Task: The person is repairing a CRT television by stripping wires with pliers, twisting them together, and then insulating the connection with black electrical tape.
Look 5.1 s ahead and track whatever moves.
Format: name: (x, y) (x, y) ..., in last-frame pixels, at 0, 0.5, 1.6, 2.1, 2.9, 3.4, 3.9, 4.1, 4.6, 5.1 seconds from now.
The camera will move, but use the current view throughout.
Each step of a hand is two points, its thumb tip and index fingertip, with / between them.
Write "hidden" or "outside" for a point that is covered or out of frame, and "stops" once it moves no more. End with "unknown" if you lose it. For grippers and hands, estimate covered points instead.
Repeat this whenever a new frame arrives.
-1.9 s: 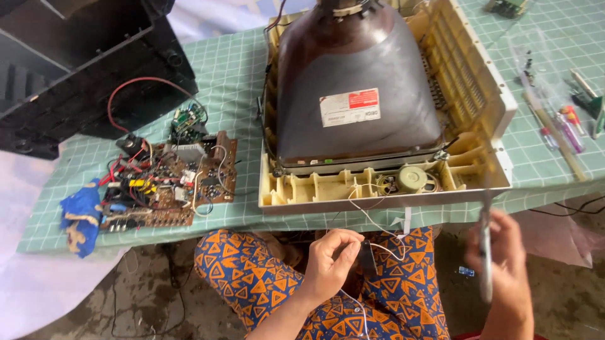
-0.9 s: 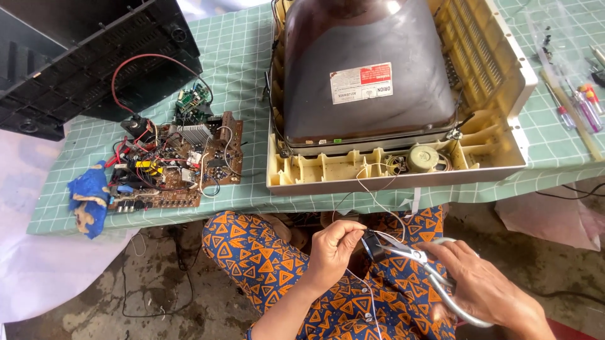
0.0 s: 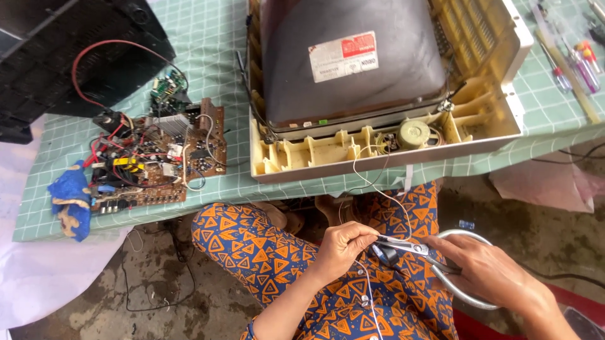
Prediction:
large metal scissors: (433, 255) (439, 269) (435, 263) (434, 262) (432, 263) (418, 268) (404, 261) (396, 260) (391, 270) (391, 270)
roll of black electrical tape: (384, 254) (396, 263) (389, 243) (385, 242) (378, 246) (356, 237) (345, 229) (351, 231) (361, 241) (365, 245)
thin speaker wires: (390, 198) (400, 200) (405, 198) (404, 196) (381, 191) stops
left hand: (374, 239)/(379, 234) (387, 245)/(389, 247) (395, 248)/(388, 233) (393, 247)/(389, 237) (386, 250)/(384, 246) (361, 241)/(361, 236) (350, 234)/(350, 230) (354, 237)/(356, 231) (364, 251)/(363, 240) (374, 258)/(364, 243)
right hand: (436, 273)/(422, 238) (437, 284)/(429, 251) (433, 270)/(429, 243) (430, 271)/(428, 246) (426, 277)/(423, 252) (416, 304)/(419, 256) (417, 271)/(399, 251) (410, 270)/(389, 251) (385, 258)/(385, 240) (378, 251)/(380, 243)

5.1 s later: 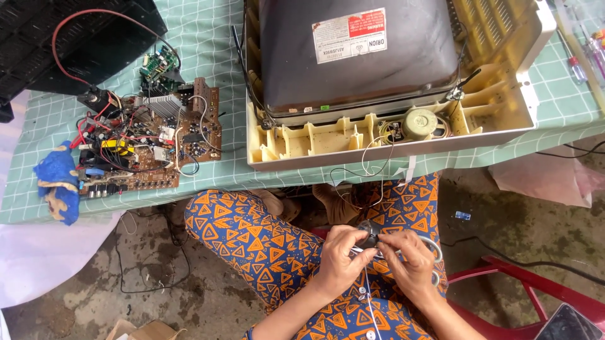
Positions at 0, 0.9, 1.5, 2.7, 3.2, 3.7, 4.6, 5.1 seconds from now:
roll of black electrical tape: (367, 237) (372, 245) (375, 237) (396, 242) (394, 242) (411, 247) (407, 259) (393, 266)
thin speaker wires: (380, 184) (380, 184) (380, 184) (381, 186) (383, 189) (392, 188) (391, 197) (391, 201)
left hand: (376, 251)/(366, 235) (378, 258)/(374, 239) (382, 253)/(379, 239) (370, 210)/(366, 205) (377, 219)/(377, 218) (386, 235)/(381, 225) (379, 235)/(380, 234) (380, 242)/(393, 243)
right hand: (380, 244)/(382, 236) (385, 256)/(384, 252) (387, 250)/(389, 235) (395, 231)/(399, 228) (397, 231)/(391, 214) (400, 234)/(401, 227) (392, 245)/(407, 236) (381, 255)/(389, 250)

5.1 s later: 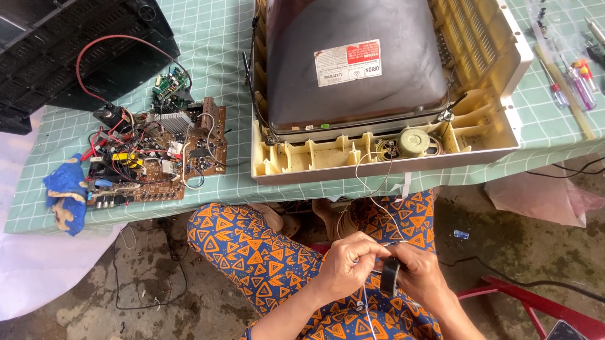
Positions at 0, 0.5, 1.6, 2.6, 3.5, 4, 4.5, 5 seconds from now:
roll of black electrical tape: (389, 277) (385, 270) (381, 254) (380, 258) (381, 264) (378, 265) (379, 263) (379, 259)
left hand: (375, 251)/(388, 252) (382, 255)/(382, 253) (381, 254)/(384, 249) (373, 245)/(376, 242) (379, 253)/(382, 246) (376, 251)/(378, 248) stops
right hand: (378, 265)/(385, 261) (384, 262)/(381, 249) (384, 261)/(387, 247) (389, 260)/(389, 261) (389, 256)/(389, 259) (384, 257)/(386, 259) (384, 255)/(391, 257) (387, 255)/(386, 254)

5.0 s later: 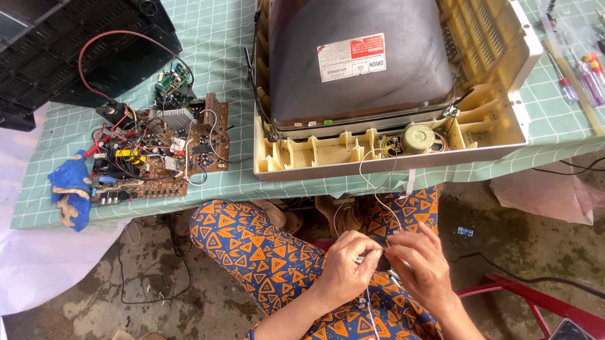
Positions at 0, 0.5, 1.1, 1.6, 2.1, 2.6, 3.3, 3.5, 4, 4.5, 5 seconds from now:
roll of black electrical tape: (382, 258) (383, 255) (382, 253) (386, 239) (382, 231) (388, 222) (393, 220) (393, 222) (395, 247) (381, 270) (374, 284)
thin speaker wires: (385, 206) (382, 207) (381, 206) (381, 198) (383, 197) (376, 191) (377, 190) (377, 190) (384, 199) stops
left hand: (380, 250)/(380, 251) (378, 247)/(377, 247) (377, 248)/(375, 253) (379, 243)/(375, 243) (379, 245)/(378, 250) (380, 246)/(379, 249) (377, 240)/(376, 236) (377, 242)/(377, 241) (377, 240)/(375, 237) (371, 246)/(380, 249) (378, 259)/(379, 262)
right hand: (390, 254)/(389, 252) (393, 252)/(394, 248) (390, 251)/(389, 247) (401, 244)/(394, 240) (388, 234)/(394, 250) (398, 229)/(398, 240) (402, 236)/(391, 232) (402, 241)/(392, 233) (395, 269)/(391, 256) (389, 281)/(383, 270) (398, 283)/(382, 280)

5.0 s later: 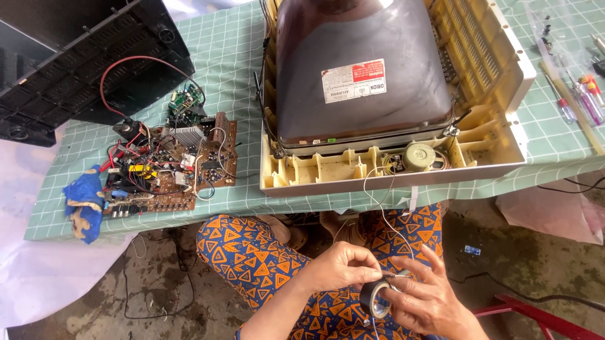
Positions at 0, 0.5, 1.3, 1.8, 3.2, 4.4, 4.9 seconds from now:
roll of black electrical tape: (376, 298) (381, 279) (389, 263) (389, 264) (380, 274) (397, 253) (383, 255)
thin speaker wires: (385, 218) (392, 213) (402, 212) (395, 214) (384, 213) stops
left hand: (380, 274)/(381, 277) (378, 254)/(378, 258) (372, 253)/(375, 252) (371, 242)/(369, 250) (381, 253)/(380, 255) (396, 279)/(384, 268) (390, 266)/(383, 235)
right hand: (400, 298)/(384, 294) (383, 309)/(384, 274) (391, 280)/(391, 270) (386, 284)/(385, 271) (390, 258)/(391, 251) (411, 253)/(410, 253) (400, 256)/(399, 254)

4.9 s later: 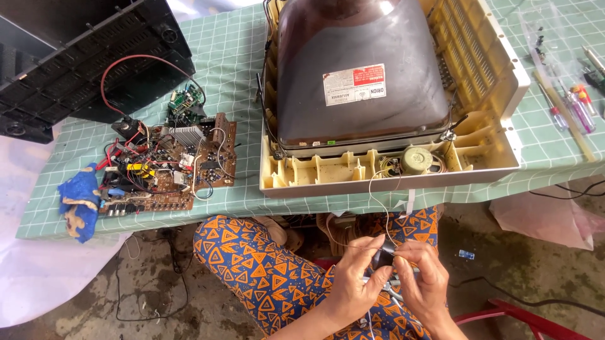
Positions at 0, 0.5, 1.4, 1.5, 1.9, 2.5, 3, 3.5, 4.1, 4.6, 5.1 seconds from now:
large metal scissors: (393, 291) (393, 291) (393, 291) (393, 291) (393, 291) (396, 284) (390, 282) (404, 305) (382, 301) (381, 294) (378, 290)
roll of black electrical tape: (383, 258) (380, 262) (379, 265) (378, 266) (372, 267) (351, 258) (347, 256) (341, 255) (335, 256) (335, 258) (336, 261)
thin speaker wires: (387, 214) (387, 216) (384, 216) (382, 216) (384, 218) (370, 225) (362, 218) (357, 220) stops
left hand: (390, 268)/(383, 238) (394, 273)/(385, 243) (388, 276)/(380, 240) (389, 277)/(382, 246) (383, 274)/(380, 253) (353, 261)/(357, 243) (350, 264)/(349, 247) (347, 265)/(345, 243) (343, 264)/(341, 246) stops
right hand: (399, 258)/(399, 257) (395, 259)/(394, 258) (400, 255)/(398, 256) (398, 256)/(397, 258) (399, 264)/(401, 243) (409, 310)/(410, 289) (415, 309)/(416, 288) (411, 323)/(413, 297) (385, 317)/(382, 308) (382, 321)/(393, 294) (381, 325)/(380, 278)

